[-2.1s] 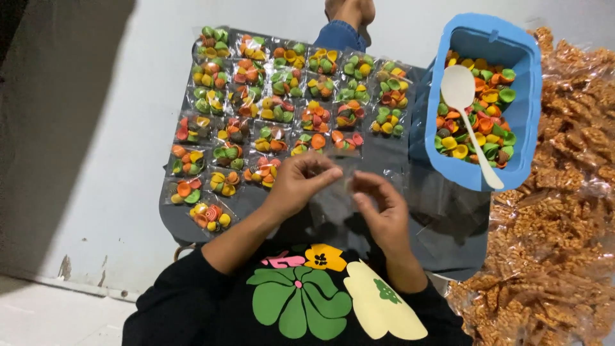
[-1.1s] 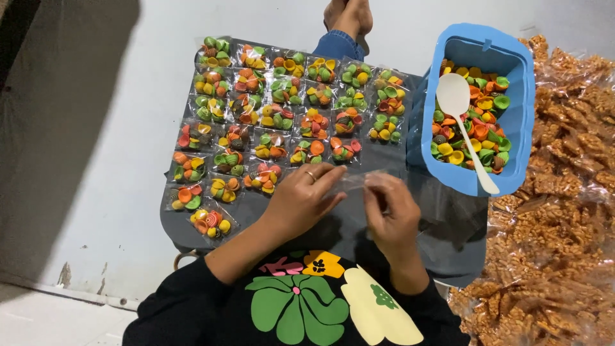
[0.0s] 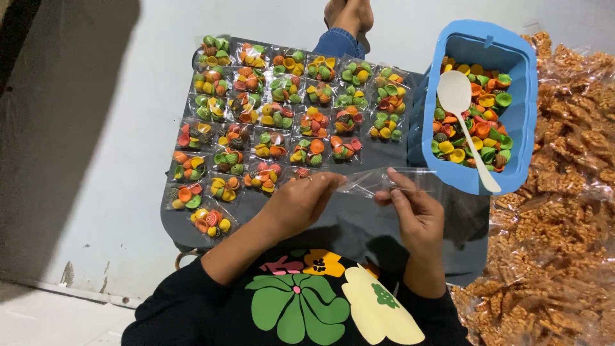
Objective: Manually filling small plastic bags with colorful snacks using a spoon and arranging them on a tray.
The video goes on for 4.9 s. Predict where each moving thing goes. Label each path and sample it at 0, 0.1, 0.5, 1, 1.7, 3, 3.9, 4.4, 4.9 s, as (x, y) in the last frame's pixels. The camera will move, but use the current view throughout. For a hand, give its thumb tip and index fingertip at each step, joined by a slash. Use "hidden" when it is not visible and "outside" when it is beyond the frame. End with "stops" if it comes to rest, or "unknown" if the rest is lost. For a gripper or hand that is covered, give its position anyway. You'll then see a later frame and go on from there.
white plastic spoon: (463, 122) (463, 122) (463, 122) (463, 122) (463, 122) (474, 122) (527, 120) (486, 114) (480, 111)
small clear plastic bag: (370, 183) (371, 182) (345, 202) (346, 198) (334, 181) (327, 177) stops
left hand: (333, 185)/(338, 182) (334, 187)/(339, 182) (333, 251)/(351, 174) (337, 210)/(366, 171) (317, 170)/(347, 157) (314, 160)/(344, 153) (316, 162)/(345, 157) stops
right hand: (395, 193)/(390, 175) (396, 193)/(391, 175) (359, 219)/(344, 208) (355, 217)/(344, 196) (414, 192)/(422, 168) (533, 181)/(543, 170) (571, 147)/(540, 146) (539, 134)/(514, 138) (511, 128)/(494, 135)

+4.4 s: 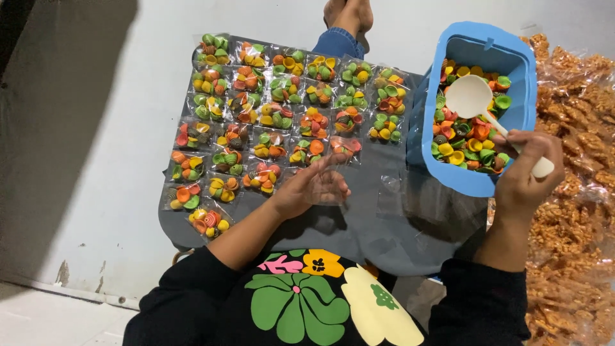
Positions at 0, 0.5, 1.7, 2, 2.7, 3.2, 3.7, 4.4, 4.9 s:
white plastic spoon: (487, 115) (481, 112) (484, 131) (497, 135) (444, 166) (427, 167) (504, 157) (522, 147) (476, 154)
left hand: (318, 162)/(345, 156) (318, 161)/(346, 157) (319, 162)/(346, 158) (320, 163)/(347, 156) (326, 168)/(348, 154) (329, 180)/(348, 154) (326, 180)/(345, 154) (328, 179)/(347, 154) (336, 194)/(351, 158)
right hand: (539, 135)/(514, 139) (512, 129)/(495, 136) (570, 147)/(533, 153) (597, 160)/(553, 161) (547, 186)/(514, 190) (478, 240)/(475, 238) (569, 177)/(526, 175) outside/(578, 174) (593, 174)/(547, 176)

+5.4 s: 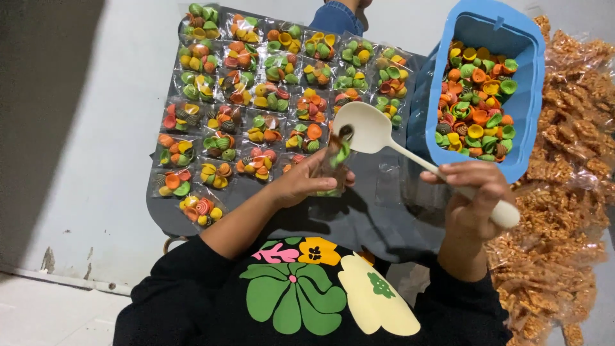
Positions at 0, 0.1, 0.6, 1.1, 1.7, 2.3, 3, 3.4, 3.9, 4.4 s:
white plastic spoon: (405, 153) (400, 155) (474, 142) (523, 126) (489, 112) (490, 120) (496, 125) (498, 123) (499, 130) (503, 131)
small clear plastic bag: (330, 173) (330, 173) (324, 155) (331, 154) (334, 156) (330, 151) (331, 158) (332, 155) (324, 151) (328, 155)
left hand: (333, 185)/(348, 155) (333, 186)/(349, 150) (324, 176)/(333, 134) (329, 181)/(336, 158) (336, 179)/(343, 158) (334, 176)/(339, 142) (336, 177)/(343, 146) (332, 172)/(343, 142) (323, 167)/(333, 139) (331, 170)/(339, 155)
right hand: (494, 194)/(466, 181) (486, 200)/(448, 188) (579, 219)/(542, 190) (578, 178)/(548, 167) (538, 143)/(513, 143) (550, 147)/(522, 148) (559, 155)/(533, 158) (578, 161)/(542, 159) (567, 163)/(539, 163) (573, 163)/(542, 164)

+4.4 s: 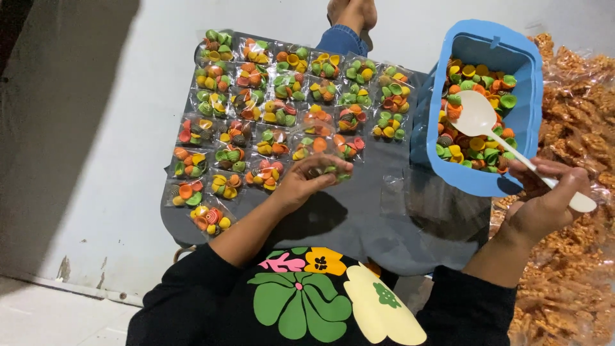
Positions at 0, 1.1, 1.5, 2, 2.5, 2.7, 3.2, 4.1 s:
white plastic spoon: (501, 140) (461, 157) (426, 160) (500, 146) (468, 126) stops
small clear plastic bag: (332, 164) (340, 183) (340, 182) (328, 157) (323, 159) (327, 161) (340, 167) (341, 178)
left hand: (334, 179)/(342, 164) (344, 201)/(356, 168) (342, 203)/(355, 168) (336, 178)/(342, 148) (325, 168)/(335, 162) (325, 166)/(337, 151) (341, 187)/(342, 166) (340, 184)/(343, 169)
right hand: (575, 172)/(545, 173) (552, 183)/(519, 187) (504, 206)/(476, 198) (516, 172)/(518, 181) (441, 219)/(496, 163) (421, 229)/(451, 182) (335, 192)/(350, 147) (337, 191)/(339, 165)

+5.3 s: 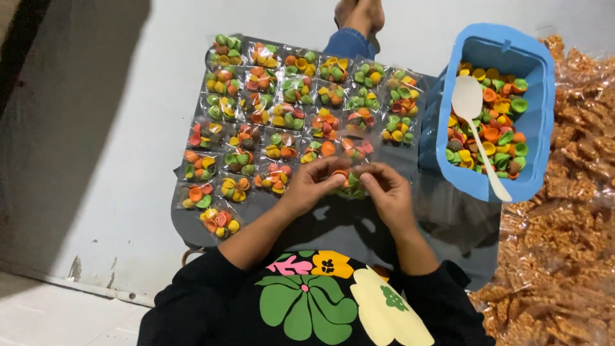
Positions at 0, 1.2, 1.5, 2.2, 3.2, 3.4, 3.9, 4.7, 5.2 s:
small clear plastic bag: (351, 181) (352, 176) (352, 177) (346, 189) (351, 184) (348, 175) (375, 179) (384, 191) (369, 180)
left hand: (346, 180)/(348, 161) (346, 176)/(342, 165) (340, 176)/(332, 172) (339, 180)/(343, 175) (351, 190)/(347, 168) (350, 187)/(343, 165) (351, 200)/(348, 168) (362, 208)/(358, 173) (261, 211)/(257, 189)
right hand: (361, 176)/(357, 171) (362, 180)/(362, 176) (363, 179)/(363, 174) (358, 184)/(358, 172) (398, 192)/(378, 183) (353, 217)/(358, 193) (385, 189)/(396, 166) (380, 208)/(408, 168) (378, 193)/(394, 160)

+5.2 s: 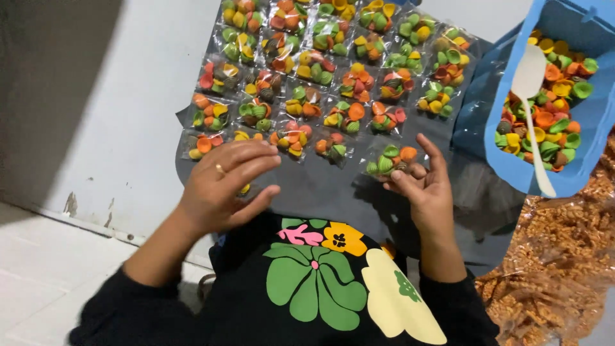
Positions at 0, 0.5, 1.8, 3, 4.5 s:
small clear plastic bag: (390, 160) (383, 152) (367, 151) (367, 151) hidden
small clear plastic bag: hidden hidden (483, 200) (379, 143) (394, 149)
clear packet of colorful snacks: (240, 189) (251, 169) (238, 173) stops
left hand: (279, 183)/(279, 158) (272, 171)/(271, 137) (431, 206)/(448, 174) (386, 142)/(385, 92) (385, 149)/(381, 148)
right hand: (399, 175)/(424, 141) (388, 164)/(407, 134) (472, 204)/(474, 194) (382, 153)/(397, 119) (395, 158)/(392, 150)

